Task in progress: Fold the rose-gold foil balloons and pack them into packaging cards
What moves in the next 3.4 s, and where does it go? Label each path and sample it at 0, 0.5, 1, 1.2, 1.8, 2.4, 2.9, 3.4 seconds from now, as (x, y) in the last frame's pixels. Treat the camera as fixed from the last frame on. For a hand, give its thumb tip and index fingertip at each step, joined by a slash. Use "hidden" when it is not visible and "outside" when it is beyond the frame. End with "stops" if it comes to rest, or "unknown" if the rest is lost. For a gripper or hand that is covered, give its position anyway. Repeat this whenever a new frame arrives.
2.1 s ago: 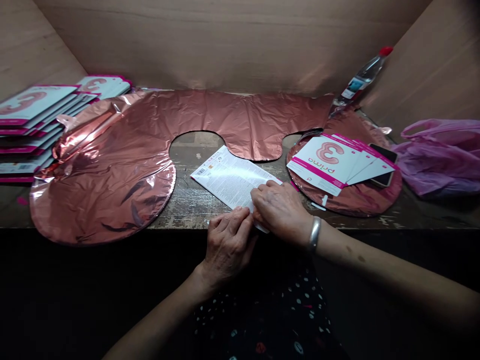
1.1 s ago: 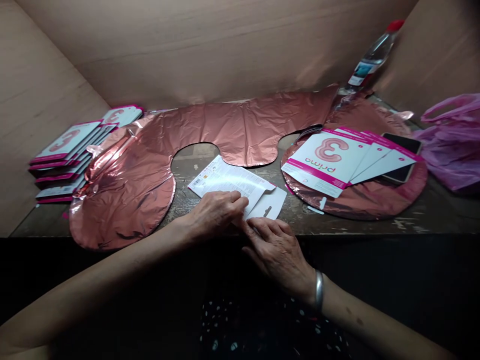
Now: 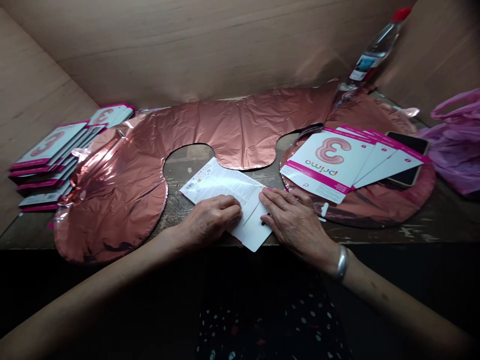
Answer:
left hand: (237, 216)/(239, 219) (241, 216)/(241, 219) (246, 221)/(243, 216) (248, 234)/(240, 220) (246, 219)/(245, 223) (241, 207)/(244, 213) (248, 194)/(252, 198) (249, 185)/(257, 186)

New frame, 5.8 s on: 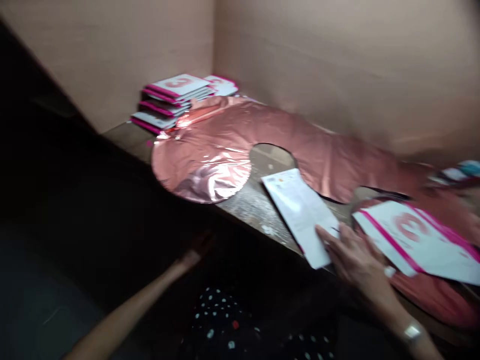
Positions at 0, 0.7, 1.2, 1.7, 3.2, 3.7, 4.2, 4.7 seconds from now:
white and pink balloon package: hidden (310, 220) (297, 226) (295, 225) (302, 217) (303, 218) (302, 216) (304, 212)

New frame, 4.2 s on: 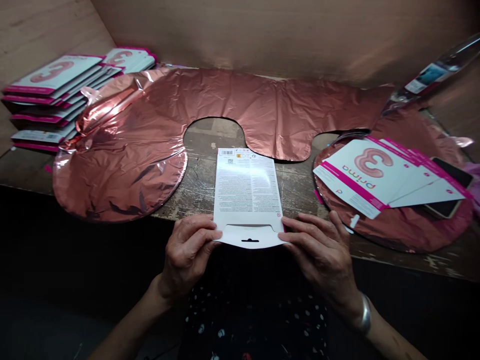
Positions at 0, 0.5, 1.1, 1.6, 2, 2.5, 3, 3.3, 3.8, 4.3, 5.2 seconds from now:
left hand: (215, 237)/(221, 237) (215, 225)/(215, 235) (218, 220)/(212, 235) (219, 218)/(214, 233) (216, 218)/(209, 224) (220, 224)/(237, 225) (236, 243)/(250, 225) (257, 261)/(248, 221) (234, 240)/(239, 219) (228, 242)/(239, 241) (236, 265)/(233, 249)
right hand: (287, 239)/(282, 238) (286, 228)/(284, 233) (282, 223)/(287, 233) (280, 220)/(288, 232) (282, 221)/(289, 223) (280, 228)/(264, 216) (268, 239)/(249, 221) (251, 248)/(247, 217) (265, 244)/(264, 214) (269, 246)/(262, 237) (258, 241)/(257, 243)

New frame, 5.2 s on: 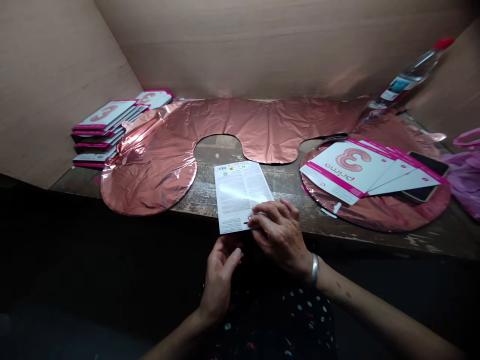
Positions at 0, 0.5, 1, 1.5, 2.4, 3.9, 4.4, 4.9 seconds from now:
white and pink balloon package: (245, 196) (242, 203) (239, 200) (240, 197) (251, 179) (323, 234) (330, 228) (281, 208)
left hand: (237, 244)/(234, 234) (244, 241)/(238, 223) (243, 238)/(242, 227) (193, 252)/(188, 236) (222, 191)/(233, 188) (298, 175)/(274, 193) (309, 154)/(283, 184) (266, 170)/(265, 174)
right hand: (254, 224)/(253, 226) (247, 238)/(245, 238) (251, 233)/(245, 228) (268, 230)/(263, 208) (279, 185)/(273, 181) (306, 165)/(304, 186) (321, 157)/(310, 173) (292, 143)/(281, 147)

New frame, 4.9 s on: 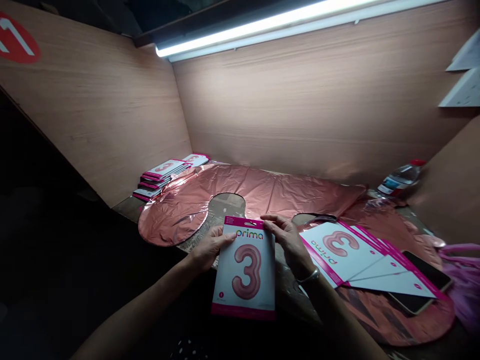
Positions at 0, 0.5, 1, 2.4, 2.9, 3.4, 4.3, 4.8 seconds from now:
white and pink balloon package: (246, 267) (217, 251) (213, 212) (187, 178) (173, 171) (163, 165) hidden hidden
bunch of flat packaging cards: (355, 255) (355, 255) (355, 255) (355, 255) (355, 255) (355, 255) (333, 251) (335, 255)
left hand: (240, 235)/(245, 236) (214, 220)/(221, 223) (200, 215)/(211, 211) (180, 192)/(186, 188) unknown
right hand: (263, 219)/(261, 219) (235, 215)/(235, 210) (223, 209)/(219, 211) (195, 192)/(199, 194) unknown

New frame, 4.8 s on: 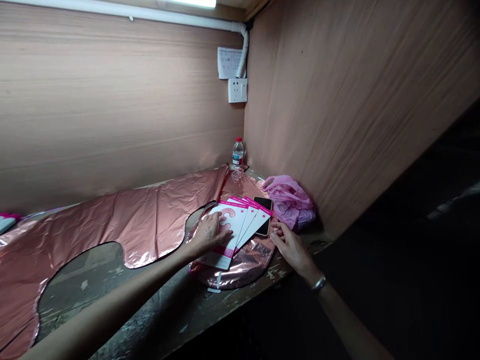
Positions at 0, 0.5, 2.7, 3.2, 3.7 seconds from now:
bunch of flat packaging cards: (229, 231) (231, 234) (234, 235) (238, 241) (239, 243)
black smartphone: (263, 216) (263, 216) hidden (287, 200) (278, 205)
left hand: (229, 231)/(223, 222) (232, 221)/(221, 212) (234, 219)/(228, 212) (234, 222)/(229, 215) (233, 220)/(227, 217)

